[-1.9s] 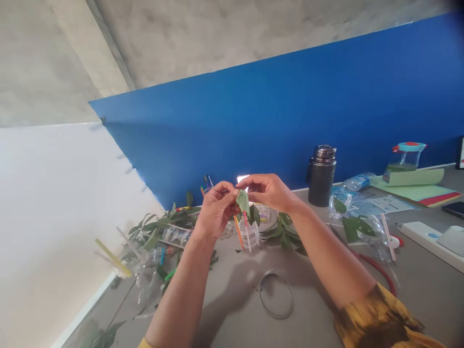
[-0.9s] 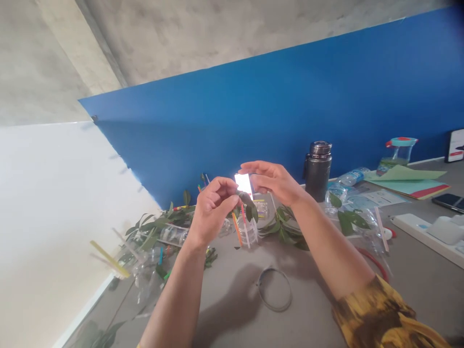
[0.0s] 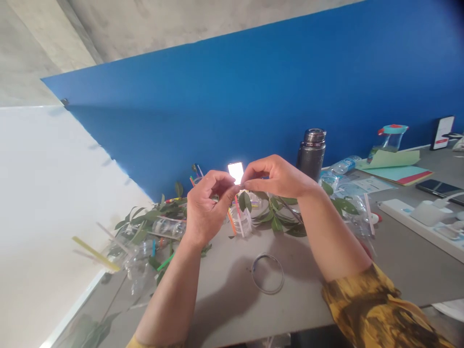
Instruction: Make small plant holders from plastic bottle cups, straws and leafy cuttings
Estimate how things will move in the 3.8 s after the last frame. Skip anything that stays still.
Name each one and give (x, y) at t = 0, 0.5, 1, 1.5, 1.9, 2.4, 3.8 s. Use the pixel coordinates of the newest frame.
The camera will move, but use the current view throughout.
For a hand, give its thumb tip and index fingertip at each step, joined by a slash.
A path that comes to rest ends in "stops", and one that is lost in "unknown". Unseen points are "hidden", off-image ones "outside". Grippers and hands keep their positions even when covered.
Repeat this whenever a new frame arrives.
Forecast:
single green leaf: hidden hidden hidden (249, 190) (242, 186) (254, 154) (236, 167)
left hand: (240, 187)/(234, 185) (215, 197)/(218, 206) (254, 240)/(250, 247) (253, 205)/(255, 216) (249, 202)/(249, 214) (223, 223)/(211, 215) (249, 228)/(227, 202)
right hand: (241, 185)/(241, 188) (280, 171)/(282, 174) (298, 181)/(298, 177) (261, 184)/(250, 192) (252, 178)/(246, 174) (249, 163)/(250, 166) (234, 176)/(234, 178)

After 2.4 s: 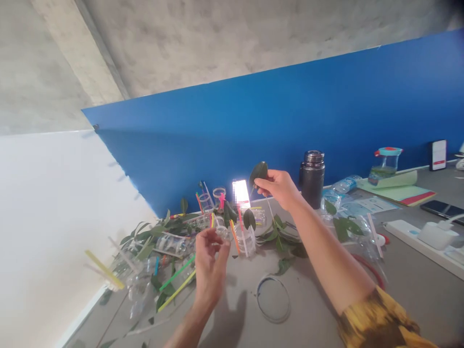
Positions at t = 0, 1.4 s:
single green leaf: (259, 174) (242, 185)
left hand: (229, 240)/(217, 232) (253, 247)/(231, 219)
right hand: (254, 182)/(255, 185) (239, 193)/(239, 195)

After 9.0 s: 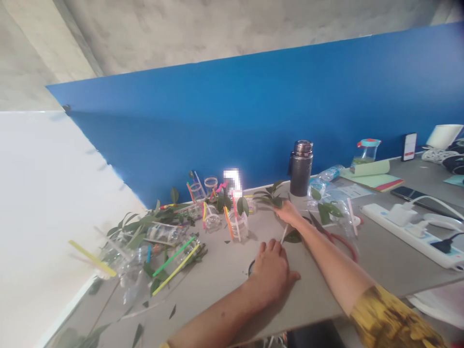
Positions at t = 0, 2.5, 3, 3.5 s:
leafy sprig with broad green leaves: (270, 197) (246, 195) (245, 196) hidden
left hand: (301, 277)/(287, 260) (244, 234)/(238, 215) stops
right hand: (273, 209)/(276, 213) (239, 205)/(239, 204) (239, 206)/(241, 206) unknown

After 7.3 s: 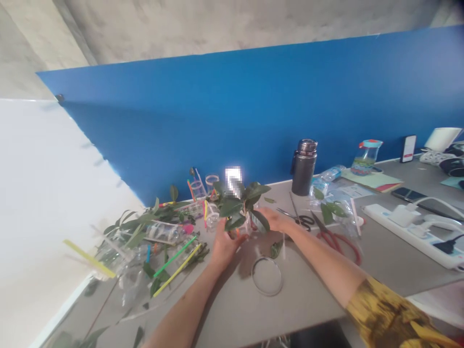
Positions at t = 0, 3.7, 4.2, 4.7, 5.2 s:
pink flower: (188, 228) hidden hidden (200, 208) (221, 181)
right hand: (250, 228)/(251, 226) (258, 225)/(258, 228) stops

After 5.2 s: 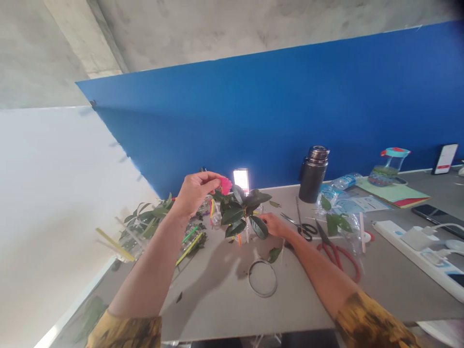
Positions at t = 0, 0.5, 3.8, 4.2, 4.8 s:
clear plastic cup holder with orange and pink straws: (244, 234) (244, 234) hidden (237, 230) (236, 228)
leafy sprig with broad green leaves: (244, 209) (246, 212) (237, 216) stops
pink flower: (225, 186) (243, 198) (239, 207) stops
left hand: (222, 181)/(223, 181) (248, 191)/(242, 196) unknown
right hand: (261, 229)/(259, 231) (259, 228)/(260, 231) (256, 228)/(256, 229) (272, 195)/(268, 203) (287, 204)/(284, 202)

